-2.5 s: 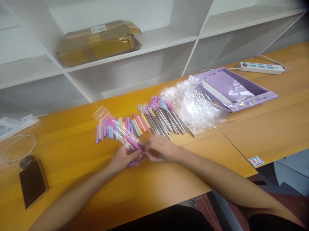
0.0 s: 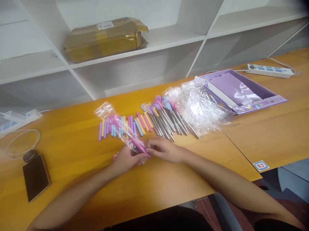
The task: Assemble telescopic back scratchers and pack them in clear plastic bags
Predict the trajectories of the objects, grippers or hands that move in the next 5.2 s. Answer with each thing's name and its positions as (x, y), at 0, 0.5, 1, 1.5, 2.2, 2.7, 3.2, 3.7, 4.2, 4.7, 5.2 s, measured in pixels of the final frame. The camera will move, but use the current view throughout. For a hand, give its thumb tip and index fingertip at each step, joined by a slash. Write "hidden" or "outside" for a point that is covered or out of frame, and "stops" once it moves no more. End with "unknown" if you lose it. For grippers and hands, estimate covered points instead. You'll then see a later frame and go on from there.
pink back scratcher in a clear bag: (127, 135) (130, 137) (128, 137) (116, 132) (119, 133) (117, 136) (116, 138) (119, 138) (135, 144) (145, 151) (146, 169)
small pink label card: hidden hidden hidden hidden hidden hidden (142, 150) (143, 150) (153, 132) (156, 132) (149, 143)
left hand: (148, 154)/(145, 154) (148, 157)/(145, 157) (147, 159)/(150, 159) (129, 140)/(131, 143) (133, 145)/(134, 149) (129, 148)/(132, 153) (128, 149)/(130, 154) (131, 149)/(132, 155) (144, 159)/(142, 163) (151, 168)/(144, 178) (145, 150)/(147, 148)
right hand: (146, 151)/(151, 154) (146, 152)/(150, 158) (148, 152)/(151, 159) (141, 158)/(135, 148) (143, 156)/(142, 159) (144, 158)/(142, 161) (140, 161)/(138, 143) (141, 161)/(137, 144) (152, 144)/(152, 129) (154, 132)/(154, 134) (146, 144)/(144, 144)

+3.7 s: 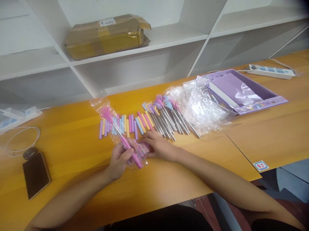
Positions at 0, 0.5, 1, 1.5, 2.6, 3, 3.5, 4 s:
pink back scratcher in a clear bag: (121, 136) (136, 142) (146, 150) (147, 168) (150, 175) stops
small pink label card: (144, 148) (155, 131) (158, 130) (150, 141) (145, 146) (146, 145) (147, 145) (147, 150)
left hand: (132, 147)/(133, 153) (145, 157)/(143, 162) (152, 167)/(144, 177) (146, 149)/(147, 147) (147, 155)/(147, 146) (148, 157)/(148, 149) (146, 155)/(147, 149) unknown
right hand: (142, 160)/(138, 142) (153, 143)/(154, 128) (155, 130)/(155, 133) (147, 143)/(145, 142) (150, 148)/(142, 145) (150, 148)/(141, 143) (152, 149)/(142, 148) (152, 151)/(140, 147)

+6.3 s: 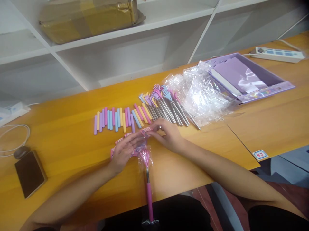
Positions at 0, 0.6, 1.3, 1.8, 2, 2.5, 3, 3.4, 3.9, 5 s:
pink back scratcher in a clear bag: (148, 178) (148, 179) (145, 178) (144, 178) (145, 180) (146, 178) (143, 180) (143, 180) (143, 180) (142, 183)
small pink label card: (146, 132) (143, 136) (140, 140) (142, 140) (143, 142) (144, 141) (141, 142) stops
left hand: (135, 147)/(142, 133) (133, 146)/(141, 132) (133, 147)/(140, 131) (133, 148)/(140, 131) (136, 147)/(141, 132) (144, 145)/(149, 143) (143, 143)/(147, 144) (143, 144)/(146, 145) (143, 145)/(145, 146) (139, 143)/(143, 145)
right hand: (147, 133)/(149, 129) (146, 137)/(141, 134) (150, 140)/(139, 138) (148, 137)/(142, 128) (145, 134)/(142, 128) (147, 135)/(145, 136) (145, 144)/(144, 141) (144, 143)/(145, 141) (146, 144)/(149, 144) (144, 153)/(147, 150)

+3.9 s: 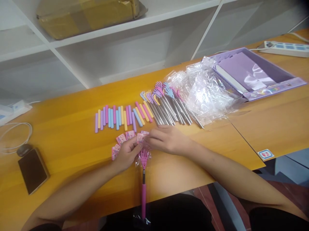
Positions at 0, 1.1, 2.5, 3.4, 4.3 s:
pink back scratcher in a clear bag: (144, 179) (143, 181) (144, 185) (146, 186) (149, 183)
small pink label card: (142, 139) (141, 141) (143, 148) (144, 148) (146, 143)
left hand: (144, 143)/(146, 145) (140, 142)/(144, 144) (140, 142)/(140, 152) (140, 142)/(142, 150) (143, 145)/(144, 144)
right hand: (147, 143)/(151, 142) (145, 152)/(148, 149) (141, 146)/(152, 150) (143, 142)/(155, 147) (145, 148)/(152, 148)

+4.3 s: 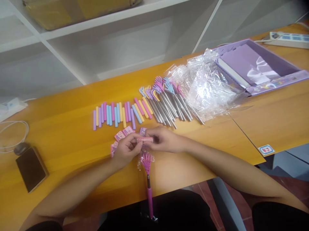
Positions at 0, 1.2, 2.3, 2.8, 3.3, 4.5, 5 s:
pink back scratcher in a clear bag: (148, 181) (146, 184) outside (233, 65) (236, 73) stops
small pink label card: (145, 140) (144, 150) outside hidden hidden hidden hidden
left hand: (142, 142)/(143, 142) (139, 151)/(141, 147) (144, 155)/(149, 153) (145, 153)/(149, 154) (146, 157)/(149, 162) stops
right hand: (144, 146)/(151, 145) (145, 181)/(147, 166) (278, 33)/(304, 15) (243, 48)/(240, 53) (190, 93)/(186, 92) (180, 100)/(182, 101) (183, 100)/(184, 102)

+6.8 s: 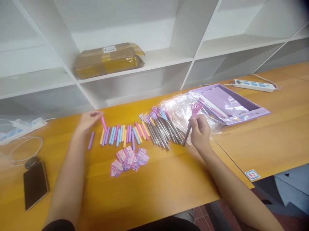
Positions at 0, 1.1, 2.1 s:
metal scratcher rod with pink claw: (190, 124) (166, 145) (160, 147)
purple handle sleeve: (91, 141) hidden (101, 141)
right hand: (193, 118)/(190, 123) (166, 133)/(166, 140) (161, 140)/(161, 146)

